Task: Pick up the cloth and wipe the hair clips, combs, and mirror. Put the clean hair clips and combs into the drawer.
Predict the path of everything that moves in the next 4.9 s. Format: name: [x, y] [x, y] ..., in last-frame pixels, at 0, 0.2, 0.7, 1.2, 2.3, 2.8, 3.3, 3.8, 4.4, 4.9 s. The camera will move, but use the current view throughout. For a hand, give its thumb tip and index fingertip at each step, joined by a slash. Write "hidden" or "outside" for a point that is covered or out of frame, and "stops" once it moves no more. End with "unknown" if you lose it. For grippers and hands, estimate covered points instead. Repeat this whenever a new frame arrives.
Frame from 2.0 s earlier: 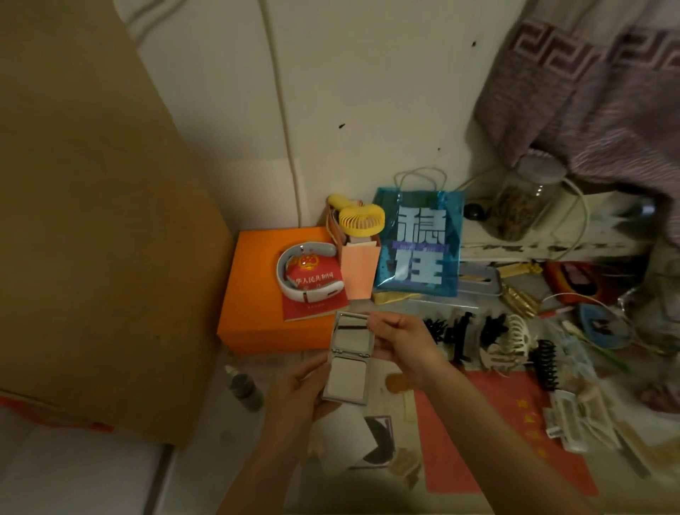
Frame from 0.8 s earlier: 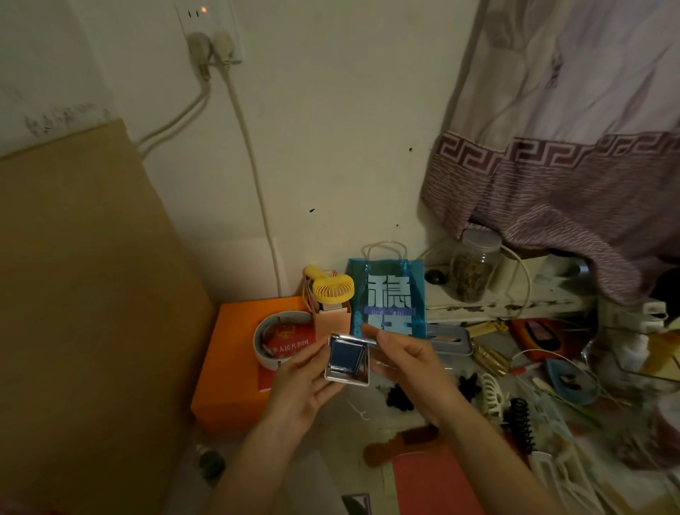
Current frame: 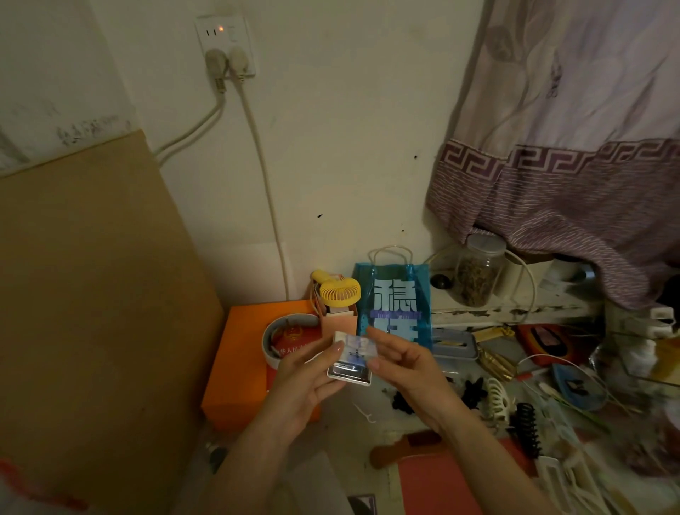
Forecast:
square folding compact mirror: [353, 358] [351, 356] [353, 369] [378, 427] [433, 482] stops
left hand: [343, 348]/[342, 334] [341, 353]/[340, 334] [342, 373]/[340, 351] [368, 429]/[370, 409] [425, 485]/[419, 463] [424, 492]/[416, 467] [417, 483]/[408, 466] [361, 502]/[346, 462] outside outside
right hand: [369, 364]/[364, 330] [362, 372]/[366, 331] [366, 392]/[370, 347] [383, 456]/[389, 406] [441, 498]/[441, 475] [446, 497]/[441, 463] [443, 487]/[444, 465] [392, 513]/[387, 473] outside outside

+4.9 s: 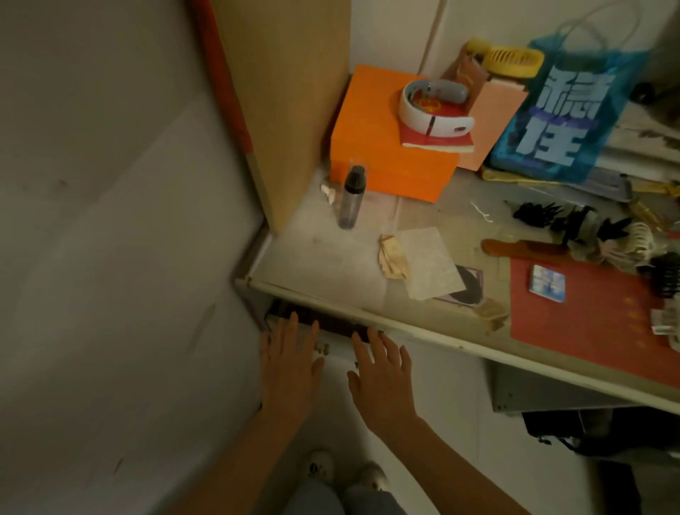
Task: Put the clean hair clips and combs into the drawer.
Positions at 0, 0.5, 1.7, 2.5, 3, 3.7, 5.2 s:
white drawer with purple 3D-print liner: [327, 342] [323, 339] [320, 351] [312, 382] [313, 384] [308, 399] [281, 388]
left hand: [322, 359]/[314, 320] [319, 350]/[310, 323] [312, 365]/[307, 347] [300, 399]/[294, 385] [300, 402]/[295, 386] [294, 418]/[288, 414] [423, 352]/[408, 330]
right hand: [346, 377]/[355, 334] [346, 366]/[354, 335] [333, 372]/[343, 346] [323, 408]/[332, 379] [324, 408]/[331, 382] [320, 428]/[326, 398] [438, 393]/[454, 359]

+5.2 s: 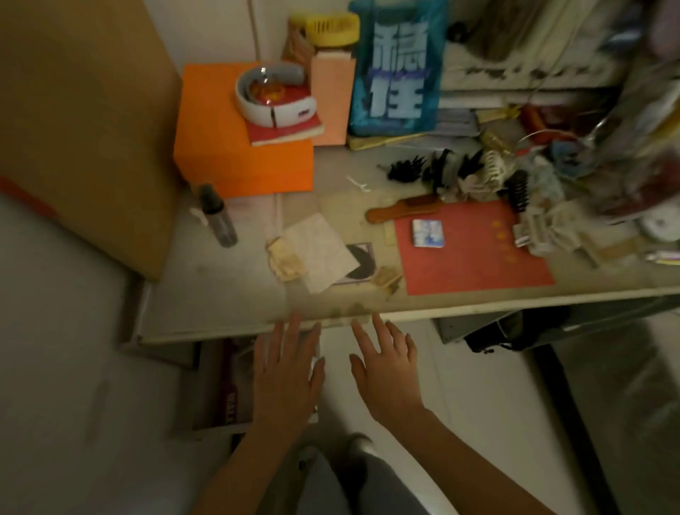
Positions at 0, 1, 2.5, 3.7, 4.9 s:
square folding compact mirror: [427, 234] [427, 234] [427, 236] [424, 198] [258, 388]
brown wooden comb: [405, 208] [405, 208] [414, 209] [362, 227] [232, 463]
left hand: [320, 346]/[310, 326] [426, 237]/[408, 227] [395, 214]/[391, 204] [373, 252]/[353, 241] [261, 474]/[240, 484]
right hand: [354, 373]/[361, 335] [467, 224]/[471, 200] [440, 254]/[437, 230] [448, 186]/[423, 216] [276, 399]/[255, 368]

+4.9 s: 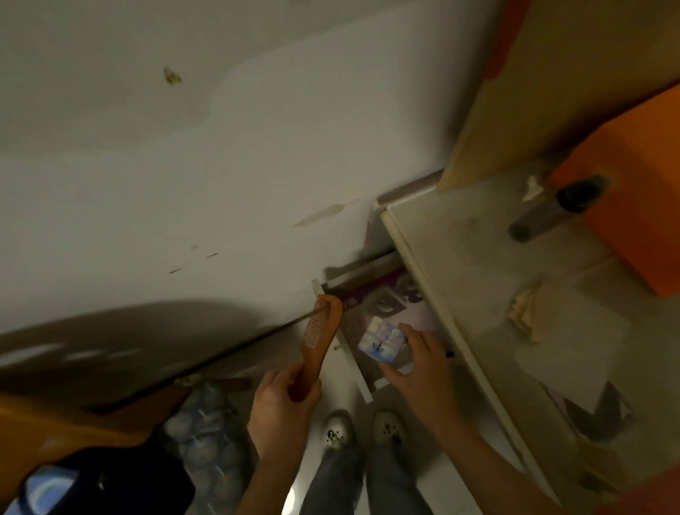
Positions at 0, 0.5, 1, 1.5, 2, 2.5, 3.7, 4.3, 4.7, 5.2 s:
square folding compact mirror: [381, 340] [364, 320] [359, 320] [359, 320] [359, 318] [358, 315] hidden hidden hidden hidden
brown wooden comb: [316, 346] [306, 345] [299, 340] [308, 340] [347, 338] [374, 324] [368, 331] stops
left hand: [318, 380]/[304, 363] [312, 375]/[296, 361] [307, 371]/[293, 358] [313, 372]/[300, 356] [354, 375]/[341, 355] [367, 370]/[348, 337] [346, 411]/[345, 355] [333, 388]/[336, 337] [331, 360]/[344, 327] [301, 365]/[331, 340]
right hand: [379, 364]/[397, 327] [363, 334]/[371, 309] [363, 333]/[366, 309] [364, 328]/[373, 301] [353, 332]/[356, 321] [374, 316]/[377, 305] [367, 324]/[370, 311] [377, 352]/[381, 332] [363, 369]/[382, 349] [320, 401]/[350, 378]

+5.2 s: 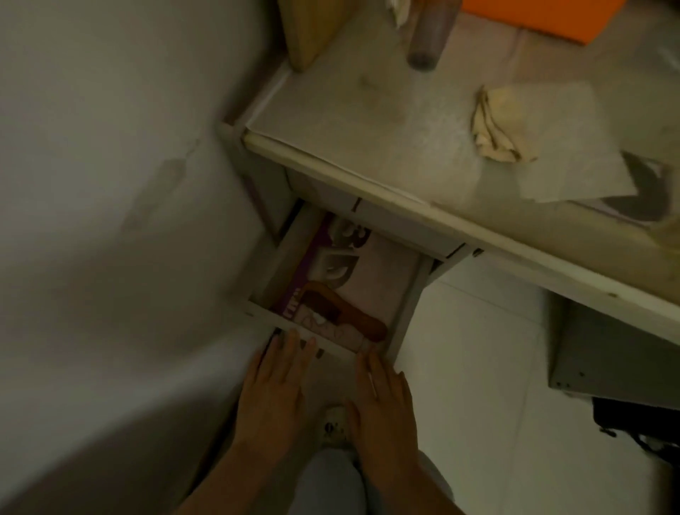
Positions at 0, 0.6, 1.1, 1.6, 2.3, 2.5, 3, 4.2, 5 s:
white drawer with purple 3D-print liner: [317, 342] [315, 354] [309, 357] [332, 318] [349, 282] [355, 271] [364, 256] [357, 288] [357, 288]
left hand: [294, 407]/[307, 350] [300, 394]/[311, 342] [313, 373]/[299, 336] [323, 324]/[327, 284] [331, 295]/[335, 258] [332, 290]/[346, 249] [357, 265]/[358, 233] [371, 204]/[359, 205] [340, 244]/[340, 239]
right hand: [347, 429]/[360, 374] [334, 417]/[362, 362] [345, 371]/[362, 331] [377, 321]/[384, 282] [366, 315]/[389, 286] [368, 304]/[393, 274] [374, 285]/[399, 254] [393, 275]/[413, 242] [394, 310]/[416, 276]

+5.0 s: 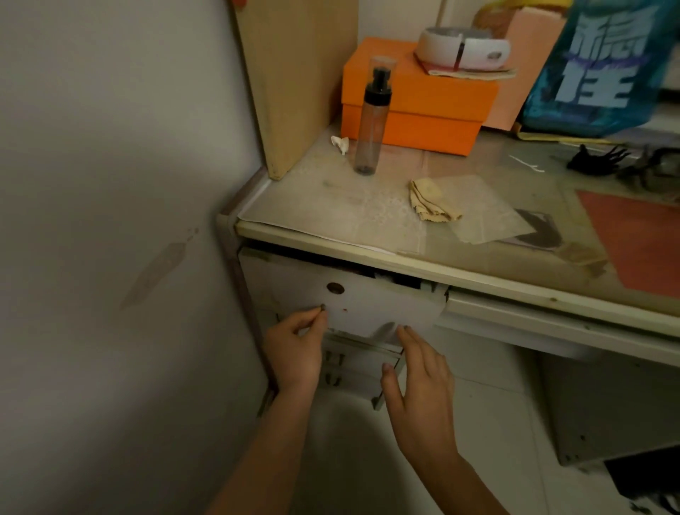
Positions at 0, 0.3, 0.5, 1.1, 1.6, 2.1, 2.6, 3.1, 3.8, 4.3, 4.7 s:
white drawer with keyhole and blue floral liner: [340, 301] [339, 309] [339, 308] [338, 320] [328, 366] [321, 381] [322, 381] [336, 400] [336, 400] hidden hidden
left hand: [322, 312]/[322, 307] [320, 322]/[318, 318] [322, 323]/[320, 319] [327, 310]/[307, 285] [301, 364]/[284, 341] [287, 371]/[277, 360] [289, 371]/[277, 355] [331, 308]/[311, 273] outside outside outside
right hand: [386, 365]/[397, 327] [375, 337]/[393, 296] [372, 313]/[395, 273] [372, 327]/[384, 297] [364, 390]/[370, 358] [361, 404]/[361, 396] [360, 401]/[363, 390] [384, 334]/[391, 286] outside outside outside

